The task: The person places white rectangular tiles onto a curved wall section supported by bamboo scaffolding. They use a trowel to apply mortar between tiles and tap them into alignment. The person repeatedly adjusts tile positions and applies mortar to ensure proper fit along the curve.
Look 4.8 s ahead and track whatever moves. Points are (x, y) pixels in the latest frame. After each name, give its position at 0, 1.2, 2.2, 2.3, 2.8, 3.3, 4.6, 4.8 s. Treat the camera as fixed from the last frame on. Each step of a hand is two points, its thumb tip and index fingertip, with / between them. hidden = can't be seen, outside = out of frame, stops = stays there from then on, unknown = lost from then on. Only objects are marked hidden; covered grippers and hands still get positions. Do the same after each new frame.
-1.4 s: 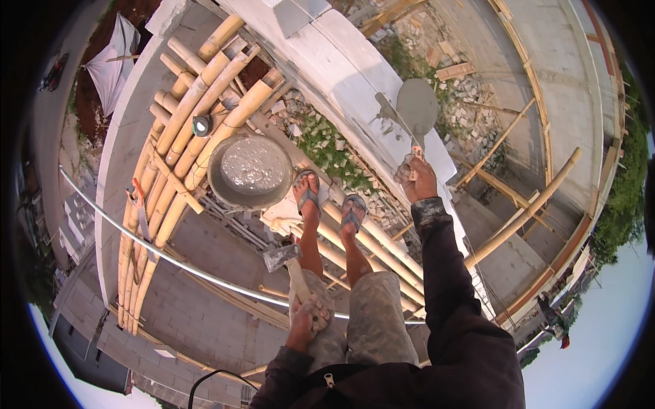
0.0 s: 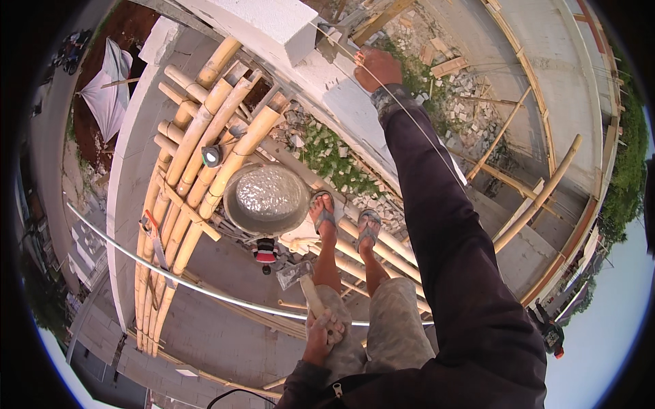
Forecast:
round-bladed mortar trowel: (336, 43) (359, 22) (361, 77) (362, 58) (359, 26) (346, 63) (401, 133) (452, 209)
wooden-handled hatchet hammer: (308, 289) (311, 287) (309, 284) (311, 284) (312, 285) (318, 289) (327, 294) (327, 292)
left hand: (329, 311)/(327, 310) (330, 309)/(329, 306) (327, 307)/(325, 306) (328, 307)/(325, 306) (332, 310)/(328, 307) (337, 311)/(333, 309) (346, 313)/(343, 311) (344, 312)/(341, 310)
right hand: (360, 69)/(364, 58) (355, 67)/(351, 66) (389, 106)/(392, 107) (388, 96)/(387, 97) (370, 47)/(367, 51) (376, 92)/(373, 97) (376, 170)/(371, 169) (411, 231)/(408, 233)

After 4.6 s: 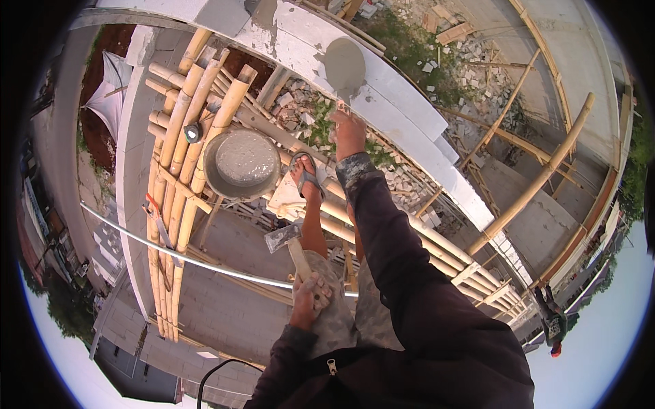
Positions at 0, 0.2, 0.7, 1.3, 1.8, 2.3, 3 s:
round-bladed mortar trowel: (345, 72) (418, 147) (262, 158) (245, 170) (252, 168) (273, 174) (291, 202)
wooden-handled hatchet hammer: (297, 255) (295, 252) (290, 252) (282, 255) (279, 254) (284, 254) (356, 289)
left hand: (317, 275)/(315, 274) (313, 273)/(312, 272) (309, 272)/(308, 270) (300, 273)/(301, 272) (295, 274)/(298, 274) (299, 274)/(301, 273) (351, 276)/(350, 280)
right hand: (337, 119)/(333, 118) (389, 184)/(386, 186) (306, 200)/(313, 196) (274, 202)/(280, 194) (274, 203)/(285, 199) (294, 216)/(304, 211) (371, 237)/(368, 240)

